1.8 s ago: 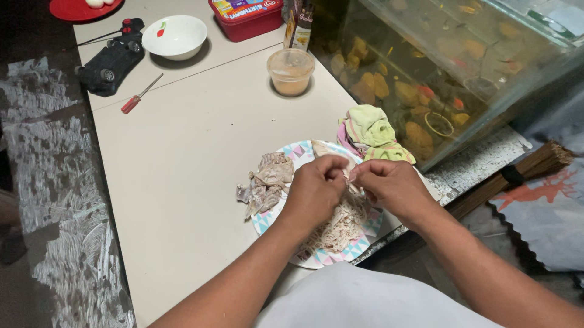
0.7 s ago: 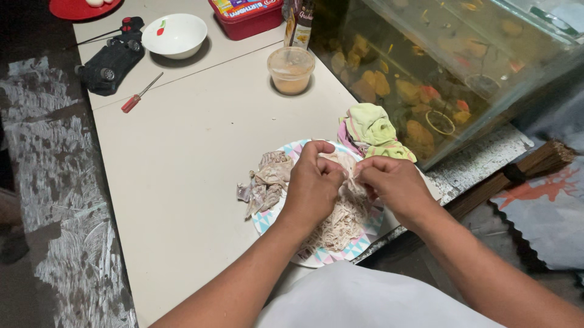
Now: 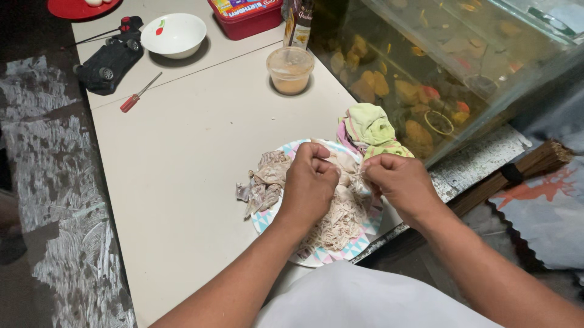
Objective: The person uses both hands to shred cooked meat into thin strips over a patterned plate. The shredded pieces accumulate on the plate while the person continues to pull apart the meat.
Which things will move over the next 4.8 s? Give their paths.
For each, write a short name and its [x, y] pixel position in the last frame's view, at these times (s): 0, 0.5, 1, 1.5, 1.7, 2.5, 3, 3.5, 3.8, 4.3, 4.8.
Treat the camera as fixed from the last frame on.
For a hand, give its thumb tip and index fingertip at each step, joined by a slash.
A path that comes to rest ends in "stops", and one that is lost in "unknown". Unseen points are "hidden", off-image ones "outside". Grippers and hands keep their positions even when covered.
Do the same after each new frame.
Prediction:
small piece of cooked chicken: [360, 180] [348, 177] [355, 179] [352, 179] [353, 179] [355, 180] [351, 180] [362, 179] [350, 179] [360, 179] [353, 179]
left hand: [335, 170]/[326, 158] [339, 173]/[332, 158] [340, 174]/[334, 161] [345, 176]/[344, 177] [348, 181]/[341, 187] [351, 179]/[340, 185] [342, 177]/[340, 179] [333, 171]/[335, 177] [340, 173]/[340, 178] [329, 172]/[327, 178] [345, 179]/[339, 183]
right hand: [366, 170]/[363, 176] [358, 178]/[352, 182] [361, 174]/[357, 178] [360, 174]/[356, 178] [357, 174]/[354, 179] [360, 179]/[355, 181] [358, 177]/[356, 183] [368, 166]/[365, 170] [358, 178]/[352, 183] [362, 172]/[362, 178] [359, 179]/[356, 184]

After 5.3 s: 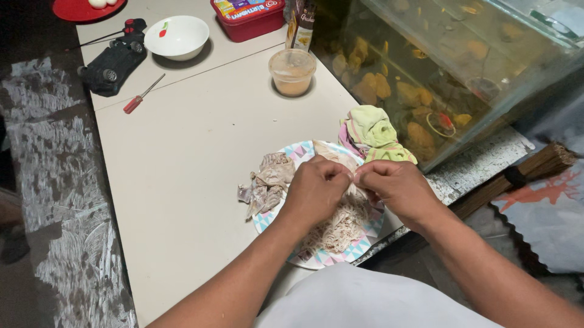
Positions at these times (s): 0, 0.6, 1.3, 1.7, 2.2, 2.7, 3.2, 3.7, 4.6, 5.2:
left hand: [343, 177]/[343, 177] [345, 180]/[339, 183] [347, 180]/[342, 185] [327, 175]/[323, 177] [339, 174]/[333, 179] [348, 180]/[343, 184] [334, 174]/[333, 184] [351, 180]/[345, 185] [347, 180]/[342, 185] [346, 174]/[343, 177]
right hand: [358, 177]/[356, 184] [363, 176]/[358, 180] [363, 181]/[359, 183] [369, 176]/[366, 180] [365, 180]/[359, 170] [362, 181]/[360, 161] [370, 171]/[367, 172] [358, 179]/[358, 183] [360, 180]/[357, 187] [363, 173]/[360, 179]

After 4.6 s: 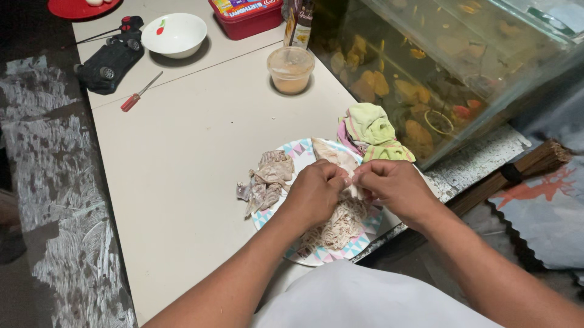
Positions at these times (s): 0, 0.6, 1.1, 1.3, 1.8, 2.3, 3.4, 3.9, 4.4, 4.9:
small piece of cooked chicken: [351, 182] [355, 180] [354, 180] [366, 178] [349, 179] [361, 180] [367, 177] [348, 181] [361, 179] [355, 178]
left hand: [346, 178]/[341, 183] [345, 172]/[342, 176] [346, 178]/[340, 183] [333, 176]/[330, 182] [341, 173]/[338, 178] [338, 174]/[336, 179] [333, 171]/[333, 178] [340, 173]/[340, 178] [338, 176]/[333, 181] [350, 182]/[342, 184]
right hand: [359, 178]/[356, 185] [362, 172]/[359, 177] [362, 172]/[358, 177] [372, 167]/[368, 171] [358, 173]/[352, 180] [367, 171]/[363, 176] [372, 166]/[368, 169] [357, 178]/[353, 184] [368, 173]/[364, 177] [359, 175]/[355, 180]

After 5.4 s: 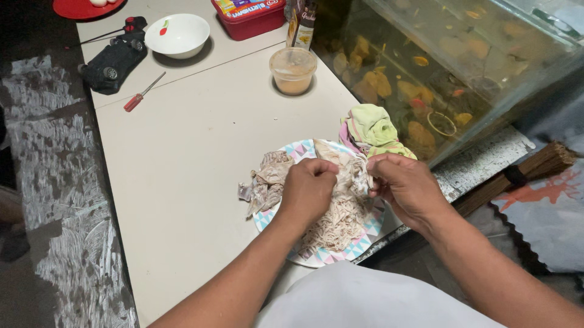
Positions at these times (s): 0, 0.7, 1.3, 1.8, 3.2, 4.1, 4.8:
small piece of cooked chicken: [365, 178] [363, 178] [361, 179] [348, 182] [351, 176] stops
left hand: [330, 172]/[334, 172] [341, 175]/[337, 179] [345, 173]/[344, 178] [325, 165]/[330, 171] [337, 169]/[337, 172] [345, 166]/[343, 171] [336, 169]/[341, 166]
right hand: [371, 165]/[367, 167] [371, 168]/[368, 169] [369, 172]/[364, 173] [364, 183]/[357, 183] [363, 174]/[358, 177] [361, 175]/[358, 177] [364, 170]/[359, 176]

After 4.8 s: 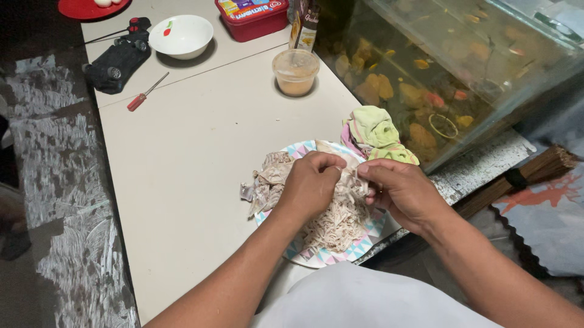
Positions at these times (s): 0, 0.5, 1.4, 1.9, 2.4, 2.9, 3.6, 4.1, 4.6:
small piece of cooked chicken: [354, 177] [360, 178] [366, 178] [357, 181] [365, 178] [359, 179] stops
left hand: [338, 168]/[342, 165] [333, 169]/[333, 176] [336, 165]/[334, 174] [350, 181]/[348, 186] [334, 174]/[331, 180] [350, 176]/[348, 181] [346, 172]/[344, 180] [344, 171]/[341, 178] [350, 177]/[349, 181]
right hand: [365, 170]/[360, 175] [367, 170]/[359, 163] [374, 170]/[372, 155] [363, 176]/[360, 158] [372, 167]/[371, 153] [368, 171]/[364, 155] [359, 172]/[357, 156] [364, 174]/[362, 154] [363, 175]/[362, 151]

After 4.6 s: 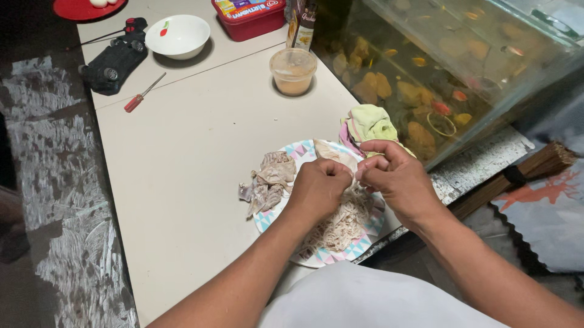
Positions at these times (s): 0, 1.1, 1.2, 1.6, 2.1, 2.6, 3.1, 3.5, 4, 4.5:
small piece of cooked chicken: [355, 179] [354, 177] [356, 176] [367, 174] [357, 179] [364, 174] [374, 170] [344, 180] [346, 178] [349, 179]
left hand: [348, 176]/[347, 180] [350, 174]/[345, 181] [355, 174]/[344, 183] [327, 168]/[327, 173] [353, 181]/[349, 186] [336, 183]/[333, 163] [334, 171]/[333, 178] [333, 164]/[335, 172] [338, 169]/[339, 169] [341, 173]/[339, 181]
right hand: [362, 173]/[360, 149] [360, 172]/[360, 152] [360, 172]/[359, 151] [376, 166]/[376, 147] [365, 171]/[361, 154] [373, 166]/[369, 152] [383, 160]/[378, 153] [357, 183]/[352, 185] [357, 177]/[357, 183] [361, 175]/[357, 181]

